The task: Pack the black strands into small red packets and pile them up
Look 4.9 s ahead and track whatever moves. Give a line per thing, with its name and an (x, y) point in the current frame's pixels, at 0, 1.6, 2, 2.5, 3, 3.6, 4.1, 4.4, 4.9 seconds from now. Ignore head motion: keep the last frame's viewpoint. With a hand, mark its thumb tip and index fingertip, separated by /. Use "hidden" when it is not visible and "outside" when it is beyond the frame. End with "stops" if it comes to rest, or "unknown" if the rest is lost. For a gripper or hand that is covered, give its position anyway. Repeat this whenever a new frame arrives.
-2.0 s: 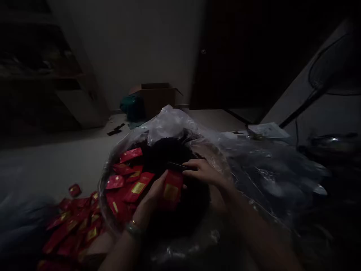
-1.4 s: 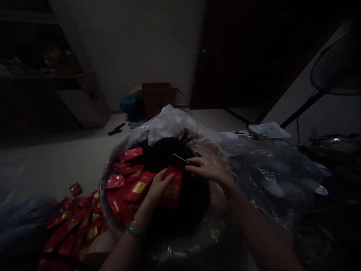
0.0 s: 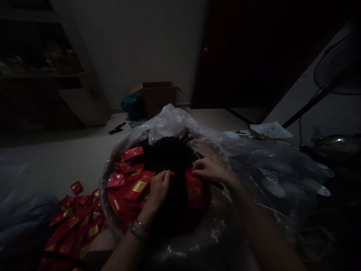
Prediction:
red packet with gold label: (140, 185) (146, 185) (154, 181) (168, 185) (170, 179) (176, 172) (175, 174) (163, 169) (164, 168)
left hand: (170, 172)/(175, 176) (143, 177)/(144, 181) (150, 173)/(151, 175) (164, 169)/(163, 170) (169, 172)/(171, 176) (174, 178)/(173, 164) (170, 180)/(172, 168) (165, 172)/(161, 162) (166, 171)/(161, 161)
right hand: (193, 173)/(193, 175) (169, 184)/(164, 176) (167, 180)/(163, 165) (174, 171)/(169, 161) (172, 177)/(172, 179) (175, 169)/(171, 175) (178, 161)/(171, 179) (182, 161)/(179, 155) (180, 194)/(170, 176)

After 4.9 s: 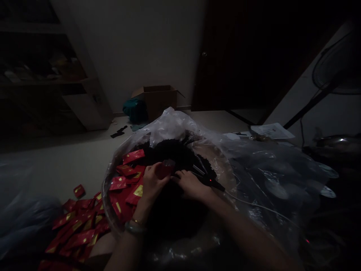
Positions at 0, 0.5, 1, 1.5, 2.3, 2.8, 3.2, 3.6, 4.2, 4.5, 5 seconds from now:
red packet with gold label: (165, 170) (165, 171) (171, 174) (170, 175) (167, 174) (167, 175) (169, 176) (167, 175) (172, 176) (173, 190) (178, 192)
left hand: (167, 173)/(162, 164) (168, 174)/(163, 164) (171, 179)/(169, 167) (172, 179)/(170, 168) (171, 177)/(165, 168) (171, 176)/(166, 168) (172, 178)/(167, 169) (172, 181)/(167, 167) (179, 180)/(179, 173) (173, 172)/(175, 173) (176, 188)/(178, 183)
right hand: (182, 196)/(171, 179) (183, 180)/(176, 171) (183, 163)/(184, 154) (179, 168)/(176, 167) (183, 194)/(174, 177) (186, 174)/(182, 172) (179, 170)/(174, 159) (170, 183)/(168, 180) (177, 175)/(174, 173) (176, 179)/(175, 180) (182, 183)/(179, 183)

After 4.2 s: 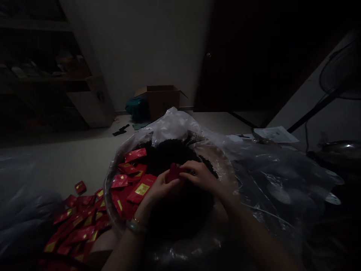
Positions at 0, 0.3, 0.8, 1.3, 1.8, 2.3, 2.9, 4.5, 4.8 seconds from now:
red packet with gold label: (174, 176) (175, 190) (179, 192) (180, 193) (180, 194) (179, 195) (179, 191) (169, 181) (169, 182)
black corded heat sealer: hidden hidden hidden hidden hidden hidden hidden (207, 180) (204, 170)
left hand: (181, 180)/(181, 173) (175, 172)/(177, 172) (178, 187)/(180, 182) (177, 189)/(181, 187) (179, 187)/(177, 189) (180, 184)/(174, 188) (180, 182)/(176, 178) (180, 179)/(177, 174) (182, 180)/(178, 175)
right hand: (179, 175)/(176, 173) (178, 179)/(177, 179) (184, 183)/(181, 183) (197, 181)/(193, 176) (185, 193)/(186, 191) (181, 194)/(185, 196) (178, 187)/(180, 188) (200, 185)/(199, 174) (197, 171)/(193, 162)

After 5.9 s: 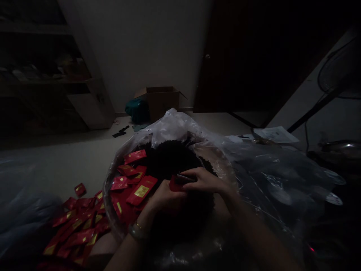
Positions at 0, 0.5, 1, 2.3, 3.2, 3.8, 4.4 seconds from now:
red packet with gold label: (178, 188) (180, 192) (180, 191) (176, 193) (170, 160) hidden hidden
red packet with gold label: (142, 191) (142, 191) (142, 191) (142, 191) (137, 195) (147, 191) (172, 172)
black corded heat sealer: (193, 181) (188, 179) (191, 177) (200, 178) (206, 181) stops
left hand: (188, 196)/(186, 191) (189, 201)/(187, 190) (190, 200)/(182, 197) (176, 175)/(176, 175) (156, 181)/(155, 179) (148, 178)/(149, 184) (163, 175)/(172, 173)
right hand: (182, 189)/(176, 181) (178, 183)/(173, 178) (180, 179)/(177, 174) (188, 177)/(187, 171) (196, 162)/(191, 149) (176, 175)/(173, 177) (177, 174)/(180, 154)

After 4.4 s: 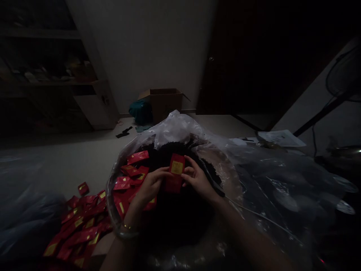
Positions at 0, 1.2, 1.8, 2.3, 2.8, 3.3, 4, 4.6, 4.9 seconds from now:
red packet with gold label: (175, 173) (178, 178) (180, 180) (180, 175) (178, 178) (181, 182) (163, 172) (166, 175) (166, 176)
left hand: (165, 177)/(174, 175) (174, 177)/(177, 176) (174, 179)/(179, 177) (171, 175)/(173, 171) (175, 178)/(173, 166) (175, 186)/(179, 174) (169, 176)/(162, 163) (170, 179)/(169, 163) (167, 177)/(166, 166)
right hand: (180, 175)/(183, 155) (187, 170)/(182, 158) (184, 176)/(184, 179) (180, 176)/(177, 175) (178, 173)/(173, 180) (179, 173)/(170, 181) (189, 184)/(185, 184) (174, 198)/(172, 173) (174, 211)/(170, 181)

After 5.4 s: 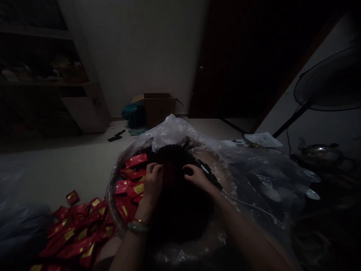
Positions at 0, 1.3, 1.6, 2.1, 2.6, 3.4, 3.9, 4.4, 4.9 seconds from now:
red packet with gold label: (169, 176) (179, 196) (176, 192) (175, 185) (173, 176) (175, 176) (172, 178) (175, 178) (175, 178)
left hand: (162, 168)/(163, 168) (174, 177)/(176, 181) (172, 177)/(175, 179) (171, 176)/(175, 175) (178, 180)/(172, 167) (174, 178)/(174, 167) (173, 179)/(172, 173) stops
right hand: (186, 176)/(181, 170) (174, 171)/(170, 169) (174, 165)/(171, 171) (175, 180)/(178, 180) (171, 173)/(176, 182) (189, 195)/(177, 179) (190, 183)/(185, 176) (182, 167)/(178, 159) (180, 168)/(174, 166)

